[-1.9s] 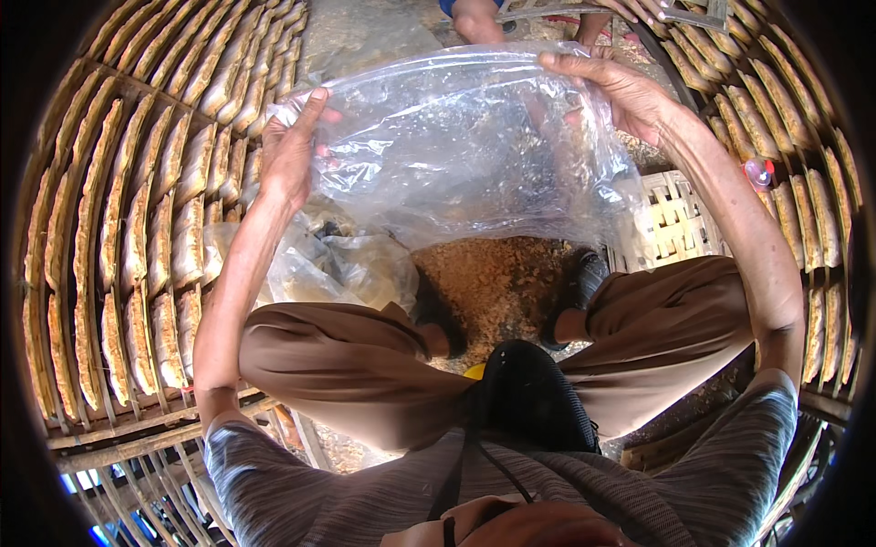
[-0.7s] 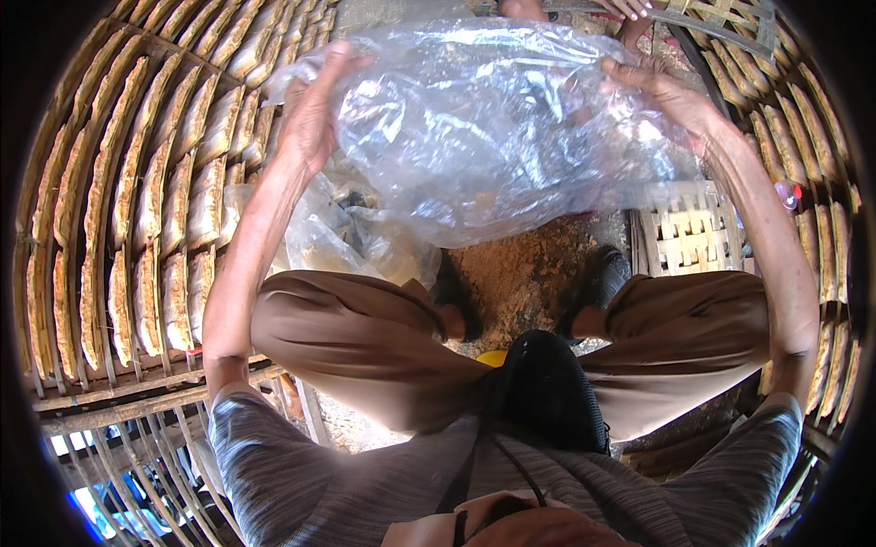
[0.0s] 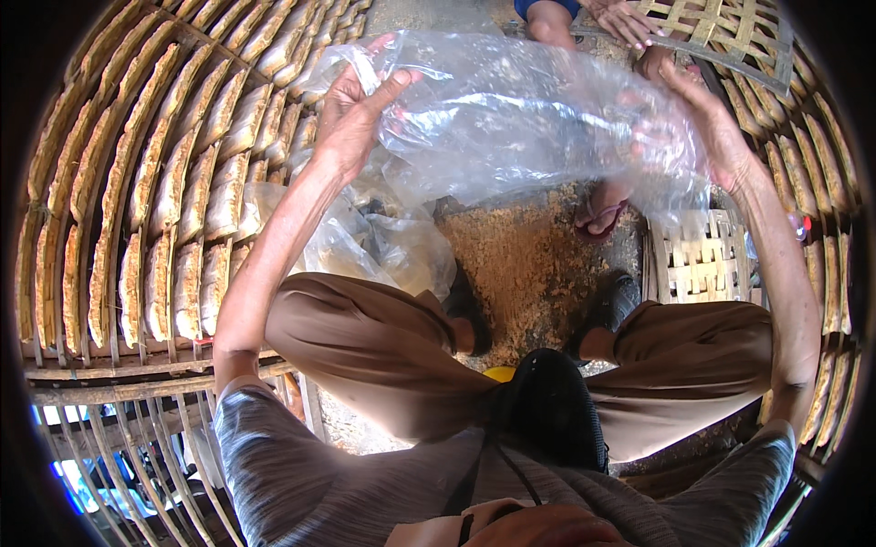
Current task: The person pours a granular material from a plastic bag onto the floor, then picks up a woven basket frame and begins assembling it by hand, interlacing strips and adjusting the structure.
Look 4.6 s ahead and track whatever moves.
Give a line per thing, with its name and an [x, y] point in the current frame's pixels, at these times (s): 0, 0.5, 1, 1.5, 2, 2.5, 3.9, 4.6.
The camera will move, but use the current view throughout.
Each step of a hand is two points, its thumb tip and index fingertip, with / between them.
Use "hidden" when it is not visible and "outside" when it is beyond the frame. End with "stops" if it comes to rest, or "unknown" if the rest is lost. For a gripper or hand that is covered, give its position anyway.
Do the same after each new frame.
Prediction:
clear plastic bag: [520, 116] [559, 126] [572, 161] [527, 120] [312, 204] [350, 221] [359, 235] [359, 235]
left hand: [407, 79]/[394, 43] [418, 82]/[396, 60] [457, 241]/[454, 191] [514, 115]/[494, 100] [317, 240]/[309, 226] [398, 256]/[363, 238] [266, 218]/[265, 193] [404, 165]/[420, 132]
right hand: [669, 72]/[632, 87] [690, 48]/[661, 47] [651, 81]/[640, 87] [608, 118]/[591, 94] [653, 191]/[634, 176] [640, 177]/[629, 165] [747, 297]/[748, 286] [669, 208]/[663, 185]

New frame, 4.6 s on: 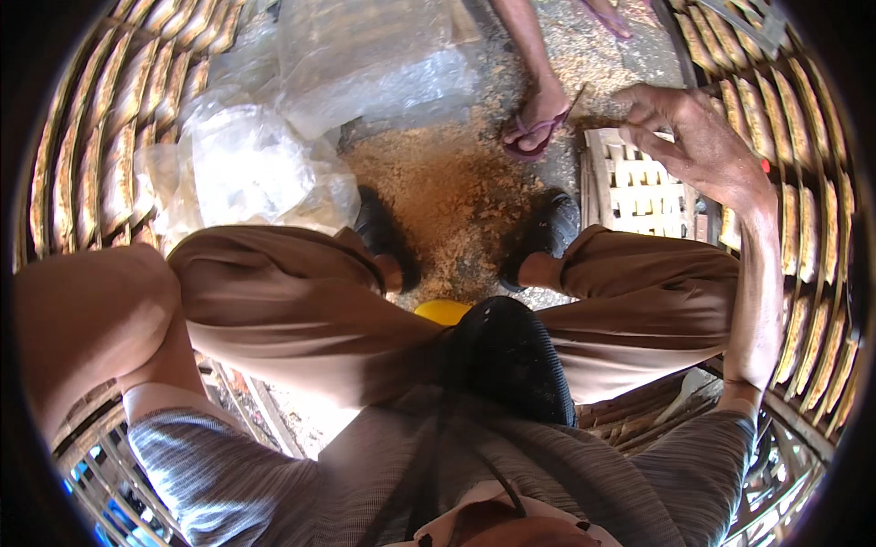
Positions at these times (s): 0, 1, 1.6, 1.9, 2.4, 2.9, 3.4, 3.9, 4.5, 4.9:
woven bamboo tray: [646, 202] [646, 202] [646, 202] [646, 202] [646, 202] [653, 247] [720, 250] [727, 260] [734, 271] [733, 259]
left hand: [279, 85]/[304, 41] [210, 29]/outside [399, 175]/[399, 143] [389, 153]/[393, 117] [347, 127]/[361, 98] [372, 117]/[385, 85] [376, 130]/[385, 92] [359, 152]/[374, 110] [358, 150]/[377, 110] [367, 152]/[390, 115]
right hand: [631, 130]/[622, 103] [627, 134]/[623, 133] [602, 142]/[596, 132] [727, 136]/[717, 120] [679, 230]/[685, 237] [682, 245]/[689, 252] [730, 301]/[736, 308] [731, 279]/[737, 287] [731, 287]/[736, 297] [722, 284]/[728, 297]

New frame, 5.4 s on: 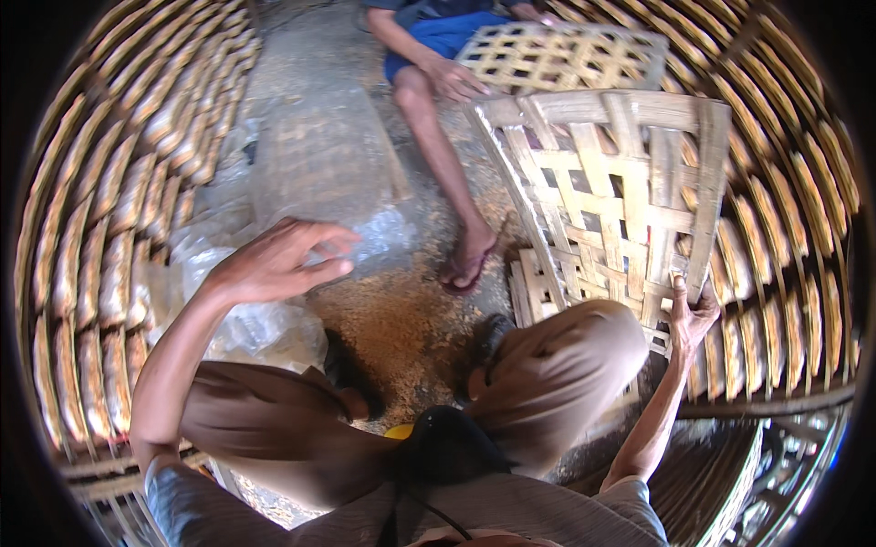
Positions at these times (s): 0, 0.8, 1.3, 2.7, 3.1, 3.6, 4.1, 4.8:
woven bamboo tray: [609, 219] [424, 162] [442, 245] [445, 262] [431, 266] stops
left hand: [353, 269]/[354, 236] [266, 160]/[294, 165] [348, 222]/[350, 229] [379, 234]/[378, 230] [378, 229]/[381, 226] [380, 230]/[379, 197] [397, 229]/[381, 197] [380, 236]/[367, 176]
right hand: [680, 279]/[685, 270] [565, 69]/[605, 2] [428, 155]/[419, 132] [464, 201]/[442, 182] [454, 191]/[440, 170] [427, 204]/[409, 170] [412, 221]/[407, 193] [413, 222]/[414, 190]

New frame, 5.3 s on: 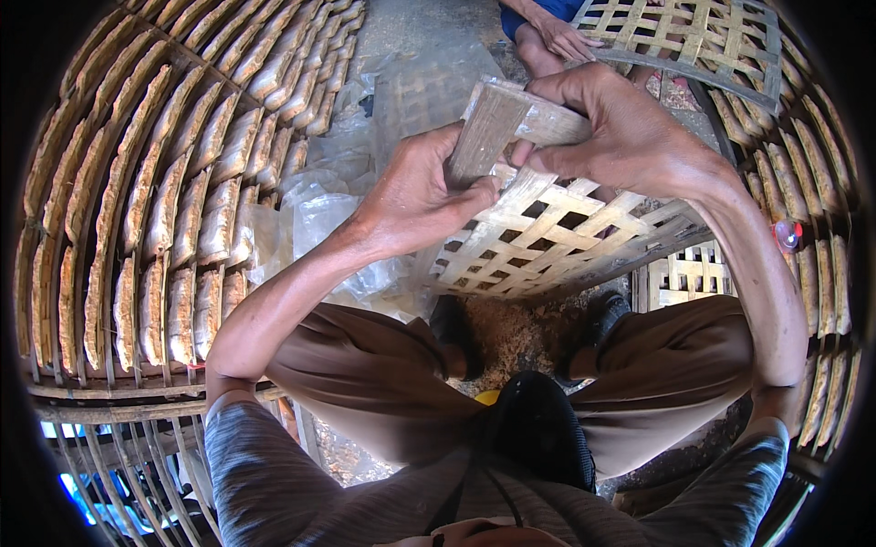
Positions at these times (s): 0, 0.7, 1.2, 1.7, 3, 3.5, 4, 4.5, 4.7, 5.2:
woven bamboo tray: [550, 227] [538, 220] [530, 222] [527, 219] [525, 214] [522, 224] [532, 213] stops
left hand: [493, 187]/[498, 157] [503, 169]/[501, 149] [512, 162]/[506, 141] [518, 166]/[510, 141] [463, 177]/[470, 150] [502, 171]/[495, 161] [477, 168]/[484, 134] [476, 178]/[480, 151] [474, 167]/[478, 143] [485, 177]/[494, 154]
right hand: [525, 161]/[531, 149] [567, 173]/[545, 139] [545, 171]/[529, 134] [554, 168]/[541, 147] [534, 157]/[536, 141] [531, 160]/[521, 128] [532, 160]/[531, 132] [536, 158]/[538, 135] [536, 151]/[533, 128] [538, 125]/[530, 116]

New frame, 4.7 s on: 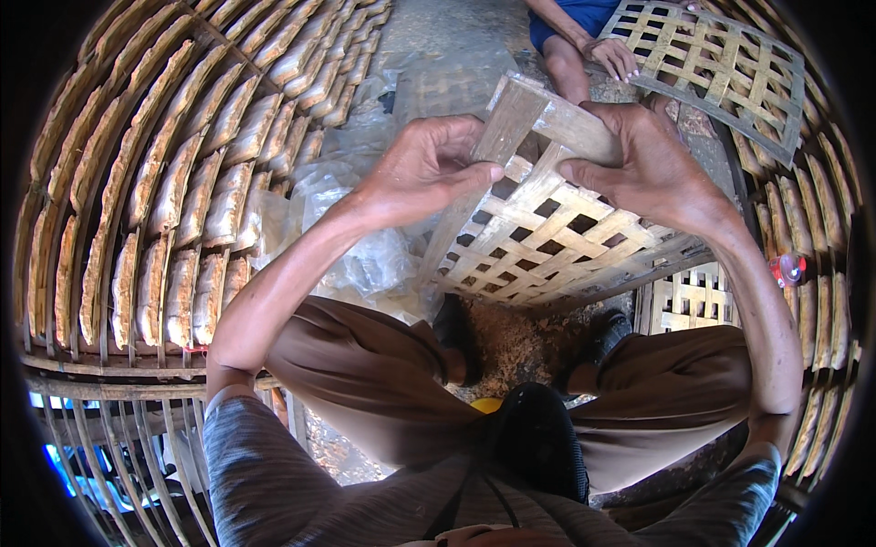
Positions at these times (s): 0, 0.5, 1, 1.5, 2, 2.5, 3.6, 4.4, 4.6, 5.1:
left hand: [502, 177]/[507, 153] [512, 189]/[521, 166] [498, 218]/[508, 175] [490, 204]/[492, 190] [479, 204]/[483, 185] [473, 199]/[481, 182] [496, 201]/[504, 187] [502, 212]/[504, 200] [479, 225]/[484, 211] [493, 210]/[493, 196]
right hand: [567, 168]/[565, 145] [574, 143]/[564, 133] [574, 150]/[560, 126] [565, 138]/[549, 99] [562, 143]/[550, 121] [566, 131]/[551, 105] [578, 142]/[569, 112] [572, 141]/[560, 109] [570, 136]/[560, 101] [572, 139]/[561, 109]

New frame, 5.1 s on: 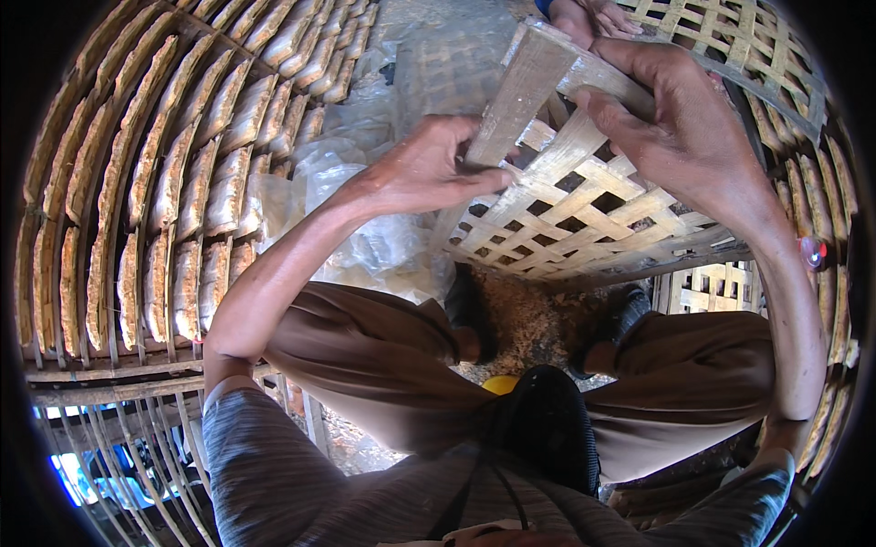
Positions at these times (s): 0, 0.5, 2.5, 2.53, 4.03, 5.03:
left hand: [500, 181]/[501, 165] [494, 194]/[494, 182] [491, 195]/[497, 182] [493, 193]/[499, 179] [506, 180]/[505, 160] [479, 193]/[488, 174]
right hand: [585, 100]/[570, 67] [585, 93]/[579, 53] [598, 100]/[595, 61] [596, 100]/[594, 60] [583, 103]/[572, 66] [591, 103]/[589, 57]

